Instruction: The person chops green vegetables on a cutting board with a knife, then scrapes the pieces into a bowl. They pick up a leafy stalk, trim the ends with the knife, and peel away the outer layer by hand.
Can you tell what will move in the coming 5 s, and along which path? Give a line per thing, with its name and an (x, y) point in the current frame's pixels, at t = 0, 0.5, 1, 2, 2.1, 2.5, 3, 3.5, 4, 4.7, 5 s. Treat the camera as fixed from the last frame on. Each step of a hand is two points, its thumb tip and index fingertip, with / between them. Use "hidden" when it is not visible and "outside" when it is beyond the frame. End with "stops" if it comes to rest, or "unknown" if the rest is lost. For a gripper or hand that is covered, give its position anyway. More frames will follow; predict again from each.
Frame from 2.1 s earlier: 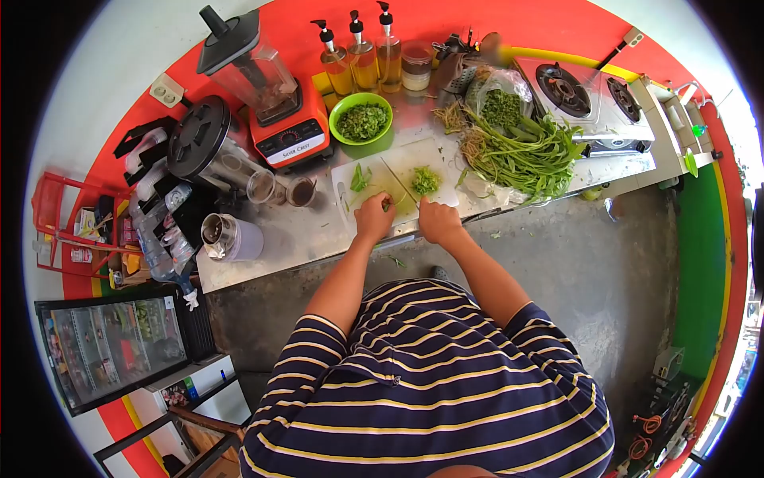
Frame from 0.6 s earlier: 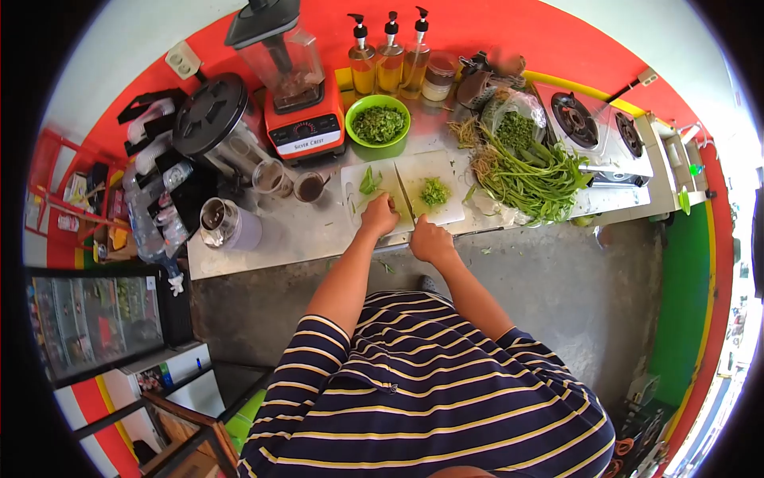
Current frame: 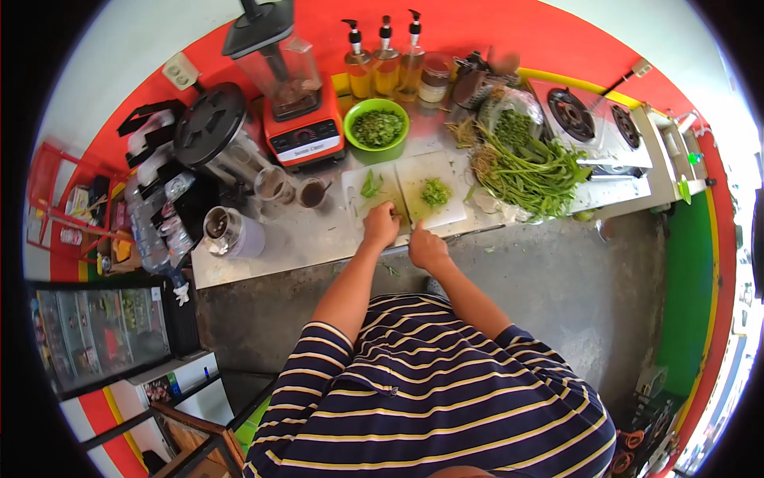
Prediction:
small green leafy stalk piece: (395, 212) (394, 217) (394, 222) (390, 221) (391, 222) (390, 223) (389, 224) (388, 227) (384, 230) (405, 206) (405, 210)
left hand: (400, 215)/(393, 211) (399, 218)/(393, 214) (398, 221)/(395, 214) (394, 225)/(392, 220) (394, 224)/(392, 219) (396, 224)/(393, 220) (392, 223)/(391, 220) (390, 225)/(390, 221) (387, 230)/(386, 225) (405, 208)/(403, 205) (404, 210)/(403, 205)
right hand: (414, 236)/(421, 229) (417, 231)/(424, 221) (415, 231)/(421, 218) (413, 246)/(419, 233) (412, 250)/(419, 236) (413, 252)/(420, 240) (410, 256)/(416, 240) (407, 253)/(413, 241) (426, 231)/(432, 223) (423, 228)/(428, 219) (419, 231)/(426, 219)

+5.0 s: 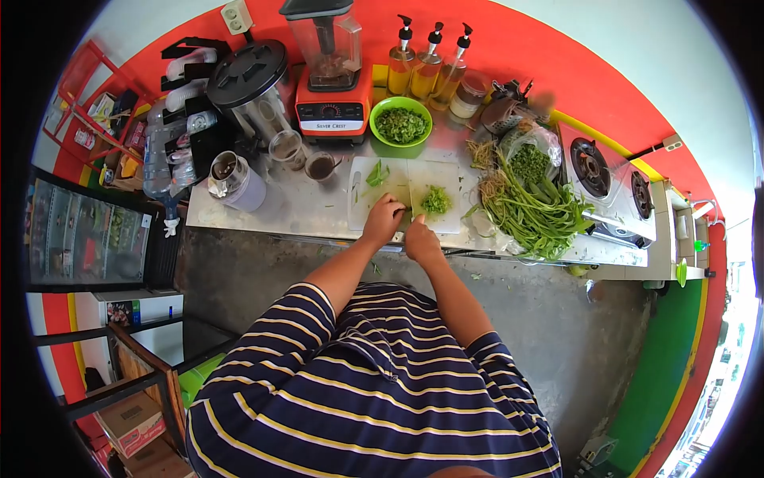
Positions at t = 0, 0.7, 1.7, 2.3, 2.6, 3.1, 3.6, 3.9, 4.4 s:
right hand: (411, 233)/(421, 224) (412, 232)/(422, 223) (399, 235)/(411, 229) (402, 234)/(413, 226) (402, 230)/(412, 222) (400, 233)/(412, 227) (396, 243)/(408, 237) (396, 230)/(408, 224) (395, 236)/(406, 230)

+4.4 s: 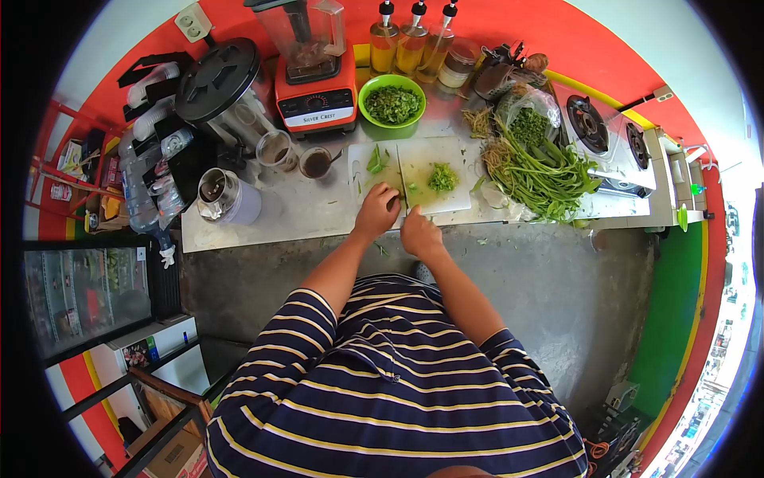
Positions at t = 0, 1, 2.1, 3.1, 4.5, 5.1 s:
kitchen knife: (405, 189) (400, 184) (398, 189) (429, 180) (429, 181) (421, 203)
left hand: (397, 197)/(397, 192) (397, 199)/(396, 187) (394, 200)/(395, 184) (397, 197)/(393, 189) (376, 184)/(374, 174) (377, 162)/(373, 158)
right hand: (407, 222)/(417, 213) (409, 220)/(416, 208) (405, 226)/(413, 219) (424, 212)/(436, 211) (427, 211)/(438, 211) (445, 232)/(447, 220)

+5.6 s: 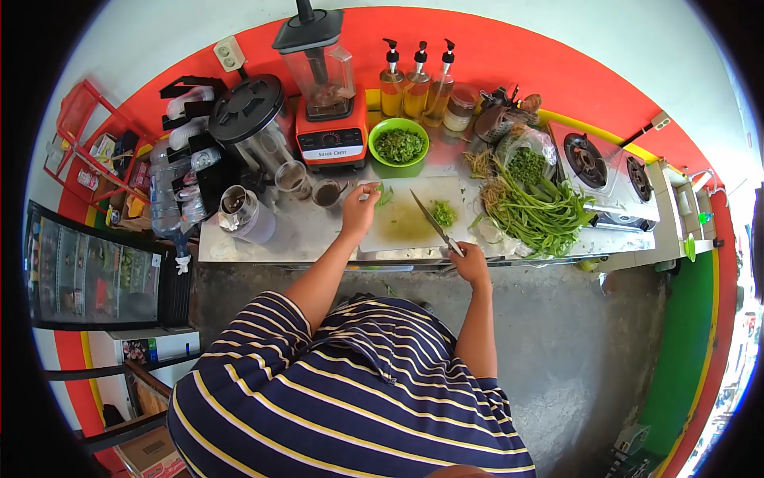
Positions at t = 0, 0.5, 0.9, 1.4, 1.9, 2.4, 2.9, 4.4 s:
kitchen knife: (434, 222) (429, 221) (417, 231) (436, 224) (421, 224) (416, 221) (412, 218) (400, 217)
small bunch of green leaves: (382, 195) (399, 223) (385, 242) (397, 229) (403, 226) (399, 228) (397, 229) (393, 228)
left hand: (379, 189)/(377, 192) (406, 222)/(403, 220) (387, 232)/(386, 224) (398, 229)/(400, 219) (405, 225)/(406, 224) (397, 229)/(403, 227) (396, 228)/(397, 224) (392, 232)/(394, 227)
right hand: (450, 251)/(453, 245) (443, 244)/(447, 249) (428, 251)/(435, 261) (440, 249)/(440, 261) (422, 243)/(428, 251) (413, 242)/(424, 246) (405, 242)/(418, 245) (402, 239)/(414, 243)

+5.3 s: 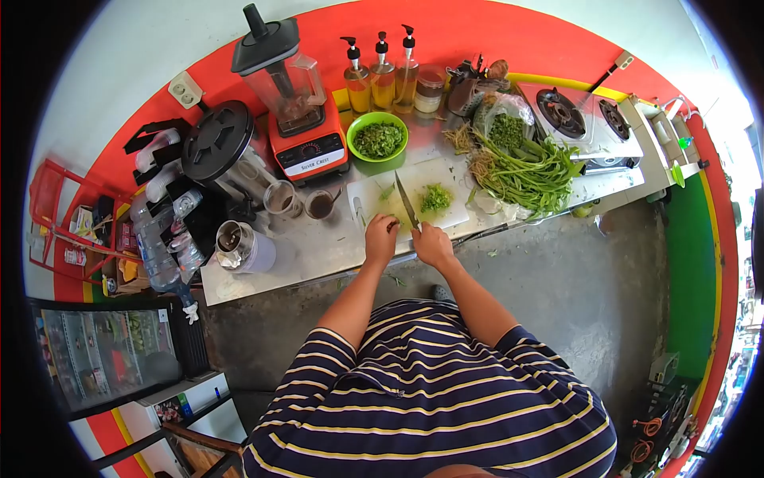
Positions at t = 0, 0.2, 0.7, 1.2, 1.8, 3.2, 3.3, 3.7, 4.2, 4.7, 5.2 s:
kitchen knife: (408, 207) (406, 209) (401, 209) (398, 207) (413, 204) (405, 215) (403, 212) (403, 210) (424, 204) (417, 204) (419, 208)

